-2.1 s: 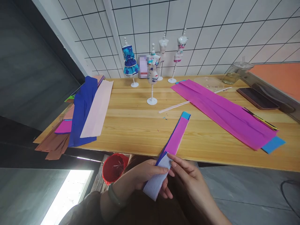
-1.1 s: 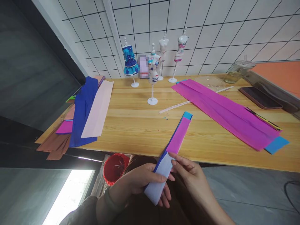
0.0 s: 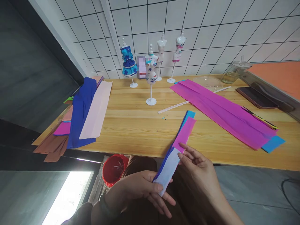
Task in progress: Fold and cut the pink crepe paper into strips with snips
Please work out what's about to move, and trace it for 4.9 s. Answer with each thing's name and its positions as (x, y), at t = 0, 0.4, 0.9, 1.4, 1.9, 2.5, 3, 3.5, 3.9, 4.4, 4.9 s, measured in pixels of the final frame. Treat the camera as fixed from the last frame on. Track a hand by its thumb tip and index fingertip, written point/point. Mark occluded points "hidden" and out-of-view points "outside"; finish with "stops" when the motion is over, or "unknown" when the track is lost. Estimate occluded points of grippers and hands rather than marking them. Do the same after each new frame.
folded stack of pink, blue and lavender crepe strips: (174, 152) (175, 152) (174, 155) (177, 154) (180, 152) (180, 152) (177, 173) (159, 160) (159, 161) (157, 157) (156, 158)
left hand: (165, 188)/(173, 184) (171, 173)/(172, 165) (176, 165)/(176, 165) (176, 170)/(171, 158) (177, 166)/(182, 167) (175, 168)/(177, 170) (169, 169)/(166, 167) (150, 127)/(158, 131) (151, 126)/(157, 128) (150, 124)/(157, 129) (151, 122)/(153, 126)
right hand: (178, 153)/(179, 143) (177, 161)/(177, 148) (179, 171)/(178, 155) (183, 173)/(178, 162) (187, 174)/(179, 160) (186, 176)/(180, 168) (173, 187)/(168, 180) (159, 181)/(156, 169) (159, 170)/(153, 176) (155, 167)/(153, 166) (154, 168)/(151, 168)

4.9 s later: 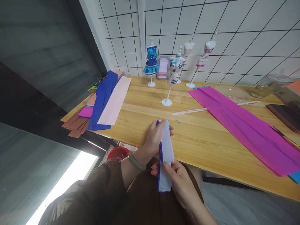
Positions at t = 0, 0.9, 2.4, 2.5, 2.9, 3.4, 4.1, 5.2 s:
folded stack of pink, blue and lavender crepe strips: (166, 154) (169, 153) (166, 120) (166, 121) (167, 123) (166, 124) (167, 124) (167, 121)
yellow and green thread snips: (287, 139) (287, 139) hidden hidden (190, 126) (171, 121) (168, 121) (166, 120)
left hand: (166, 120)/(167, 124) (174, 132)/(177, 135) (166, 108)/(168, 109) (168, 107)/(169, 109) (170, 110)/(173, 111) (169, 112)/(172, 113) stops
right hand: (163, 162)/(159, 163) (167, 153)/(162, 159) unknown

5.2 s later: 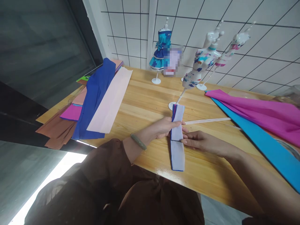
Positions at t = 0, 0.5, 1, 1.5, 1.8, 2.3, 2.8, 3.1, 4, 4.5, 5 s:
folded stack of pink, blue and lavender crepe strips: (177, 134) (177, 132) (177, 124) (170, 114) (170, 114) (165, 108) (156, 101) (158, 105) (155, 102) (172, 117) (183, 137)
yellow and green thread snips: (183, 141) (183, 141) (183, 141) (202, 139) (210, 140) stops
small lavender crepe paper piece: hidden hidden (175, 157) (175, 157) (175, 157) (175, 158) (173, 129) (168, 123) (152, 124) (149, 117) (149, 117)
left hand: (182, 124)/(186, 125) (182, 124)/(186, 125) (181, 123)/(184, 124) (175, 112)/(179, 113) (175, 112)/(177, 112) (170, 106)/(174, 106) (160, 97)/(164, 94) (163, 101)/(167, 100) (159, 98)/(161, 97) (178, 116)/(180, 117) (193, 140)/(192, 145)
right hand: (182, 144)/(182, 149) (181, 143)/(186, 149) (181, 143)/(177, 146) (198, 141)/(200, 138) (186, 147)/(181, 141) (179, 147)/(171, 149) (181, 126)/(178, 127) (175, 118)/(175, 116) (158, 125)/(154, 123) (197, 117)/(191, 115) (196, 124)/(189, 125)

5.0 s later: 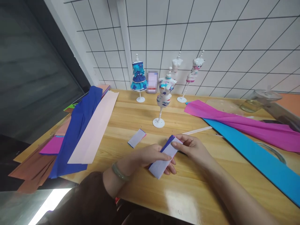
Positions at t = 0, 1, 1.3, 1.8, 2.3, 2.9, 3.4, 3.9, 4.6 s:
folded stack of pink, blue and lavender crepe strips: (164, 157) (168, 146) (154, 145) (150, 147) (153, 150) (154, 151) (158, 155) (160, 159) (161, 162)
yellow and green thread snips: (190, 156) (190, 156) (187, 152) (184, 140) (183, 140) (183, 142) (183, 143) (179, 143) (177, 146)
left hand: (174, 159)/(175, 164) (170, 149)/(172, 137) (158, 142)/(163, 135) (154, 132)/(160, 137) (158, 135)/(163, 142) (160, 136)/(164, 144) (166, 141)/(169, 150) (168, 146)/(171, 155) (170, 150)/(171, 162)
right hand: (173, 142)/(170, 143) (175, 147)/(172, 141) (191, 153)/(188, 148) (188, 142)/(183, 143) (180, 144)/(176, 134) (179, 144)/(174, 135) (179, 145)/(174, 136) (180, 148)/(173, 137) (180, 152)/(171, 139)

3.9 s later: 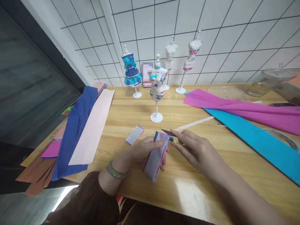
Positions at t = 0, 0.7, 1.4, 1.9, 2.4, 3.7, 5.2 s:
folded stack of pink, blue and lavender crepe strips: (157, 156) (157, 159) (155, 159) (152, 145) (153, 142) (163, 149) (150, 144)
yellow and green thread snips: (175, 139) (173, 142) (172, 141) (183, 138) (198, 144) (198, 144) (180, 134)
left hand: (164, 142)/(168, 151) (166, 147)/(168, 159) (166, 147)/(168, 160) (154, 130)/(159, 135) (152, 129)/(157, 131) (170, 151)/(174, 141) (157, 132)/(158, 136)
right hand: (177, 144)/(169, 132) (177, 147)/(167, 134) (177, 147)/(166, 136) (183, 143)/(180, 137) (169, 149)/(161, 138) (164, 144)/(167, 147) (180, 139)/(176, 128)

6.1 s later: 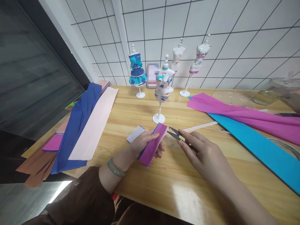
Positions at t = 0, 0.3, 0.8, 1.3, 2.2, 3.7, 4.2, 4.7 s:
folded stack of pink, blue and lavender crepe strips: (153, 145) (158, 146) (161, 147) (162, 147) (164, 148) (165, 137) (159, 130) (159, 130)
yellow and green thread snips: (182, 138) (181, 140) (179, 137) (178, 137) (178, 138) (185, 146) (170, 154) (170, 153)
left hand: (161, 134)/(162, 137) (166, 138)/(168, 140) (166, 141)/(167, 143) (166, 142)/(168, 143) (167, 143)/(170, 145) (160, 141)/(165, 136) (154, 135)/(157, 129) (154, 135)/(157, 129)
right hand: (182, 143)/(178, 132) (180, 143)/(178, 132) (183, 144)/(177, 130) (187, 145)/(178, 130) (183, 145)/(177, 129) (168, 145)/(173, 147) (171, 141)/(164, 157) (170, 142)/(166, 155)

